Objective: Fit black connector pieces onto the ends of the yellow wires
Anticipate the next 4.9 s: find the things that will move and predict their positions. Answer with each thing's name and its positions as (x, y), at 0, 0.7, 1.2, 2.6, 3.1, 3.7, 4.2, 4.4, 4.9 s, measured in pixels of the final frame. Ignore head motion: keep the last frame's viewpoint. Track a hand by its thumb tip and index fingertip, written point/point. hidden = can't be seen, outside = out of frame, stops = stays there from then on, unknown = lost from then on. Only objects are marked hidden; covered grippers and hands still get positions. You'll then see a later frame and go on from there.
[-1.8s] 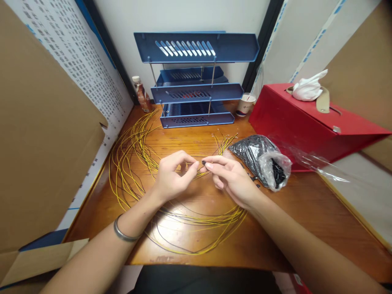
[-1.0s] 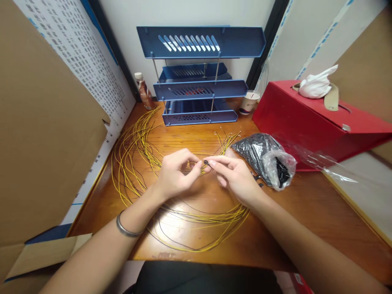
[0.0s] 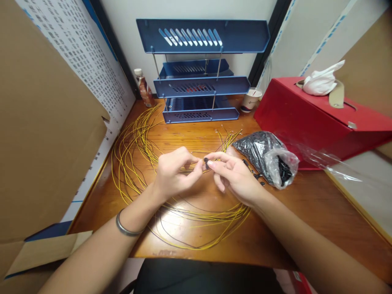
left hand: (201, 162)/(198, 167) (203, 164)/(199, 169) (202, 165)/(200, 170) (203, 165)/(198, 171) (203, 164)/(200, 167) (203, 157)/(202, 163) (207, 161)/(205, 166) stops
right hand: (207, 163)/(204, 161) (207, 165)/(205, 162) (207, 165)/(204, 161) (209, 165)/(202, 163) (209, 166)/(203, 163) (211, 161)/(207, 160) (211, 164)/(208, 162) (212, 161)/(209, 164) (212, 159)/(211, 166)

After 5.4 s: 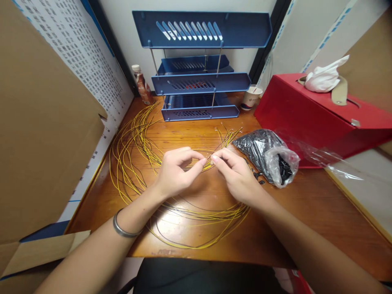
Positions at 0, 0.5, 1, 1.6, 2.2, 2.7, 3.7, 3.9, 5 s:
left hand: (206, 161)/(205, 165) (206, 157)/(207, 159) (208, 158)/(209, 160) (210, 162)/(210, 162) (208, 161)/(209, 162) (209, 161)/(208, 163) (210, 162)/(213, 159) (209, 160)/(211, 160) (208, 159)/(209, 161)
right hand: (212, 157)/(212, 168) (215, 153)/(213, 164) (213, 161)/(211, 160) (215, 158)/(213, 165) (213, 153)/(214, 163) (211, 163)/(208, 160) (212, 158)/(211, 165) (214, 156)/(212, 159) (212, 162)/(209, 158)

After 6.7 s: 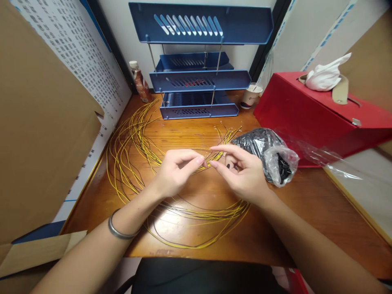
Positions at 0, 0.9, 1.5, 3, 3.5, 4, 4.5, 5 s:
small black connector piece: (230, 166) hidden hidden (210, 153) (231, 166) hidden hidden hidden
left hand: (205, 159)/(206, 170) (207, 159)/(205, 165) (208, 162)/(208, 167) (203, 157)/(201, 163) (205, 158)/(203, 164) (205, 158)/(204, 166) (207, 160)/(204, 168) (211, 164)/(212, 163)
right hand: (212, 163)/(209, 152) (212, 160)/(211, 164) (213, 156)/(220, 171) (213, 153)/(214, 154) (218, 147)/(230, 160) (210, 162)/(208, 151) (213, 159)/(213, 164) (214, 157)/(215, 166)

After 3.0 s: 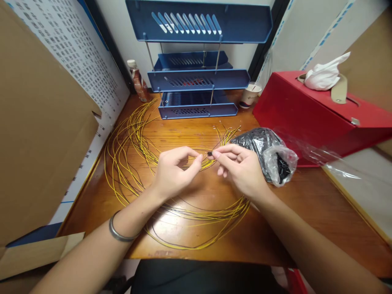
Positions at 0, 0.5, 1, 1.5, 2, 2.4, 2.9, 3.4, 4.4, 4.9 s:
small black connector piece: (209, 154) (230, 166) hidden hidden hidden hidden hidden hidden hidden hidden
left hand: (202, 157)/(200, 163) (204, 158)/(202, 164) (204, 158)/(203, 166) (206, 160)/(203, 168) (210, 164)/(211, 163) (209, 163)/(209, 165) (206, 158)/(205, 162) (206, 158)/(205, 161) (207, 163)/(206, 165) (205, 156)/(204, 159)
right hand: (212, 153)/(213, 154) (217, 147)/(229, 161) (209, 162)/(207, 151) (212, 159)/(212, 165) (213, 157)/(214, 167) (212, 156)/(217, 169) (211, 162)/(208, 158) (210, 160)/(210, 165) (211, 158)/(217, 172) (217, 151)/(211, 160)

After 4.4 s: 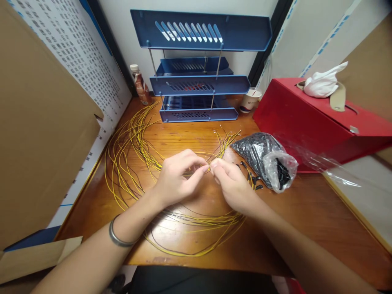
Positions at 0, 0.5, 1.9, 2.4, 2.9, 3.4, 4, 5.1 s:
thin yellow wire: (209, 166) (207, 160) (212, 166) (211, 165) (212, 166) (214, 167) (210, 165) (203, 156)
left hand: (207, 168)/(207, 170) (205, 161)/(204, 165) (210, 169)/(211, 172) (208, 168)/(209, 169) (209, 170)/(210, 170) (210, 172)/(211, 173) (208, 167)/(209, 169) (201, 157)/(201, 160)
right hand: (211, 163)/(217, 178) (218, 156)/(212, 165) (213, 159)/(220, 177) (218, 157)/(213, 171) (212, 162)/(212, 172) (219, 156)/(221, 176) (212, 163)/(212, 171) (217, 171)/(216, 152)

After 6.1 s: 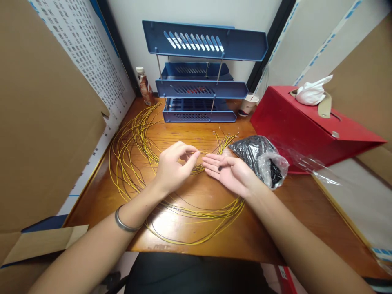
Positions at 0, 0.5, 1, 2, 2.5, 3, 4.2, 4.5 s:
small black connector piece: (220, 168) (216, 167) (212, 161) (208, 155) stops
left hand: (199, 154)/(198, 157) (199, 154)/(198, 157) (199, 154)/(198, 157) (200, 158)/(197, 164) stops

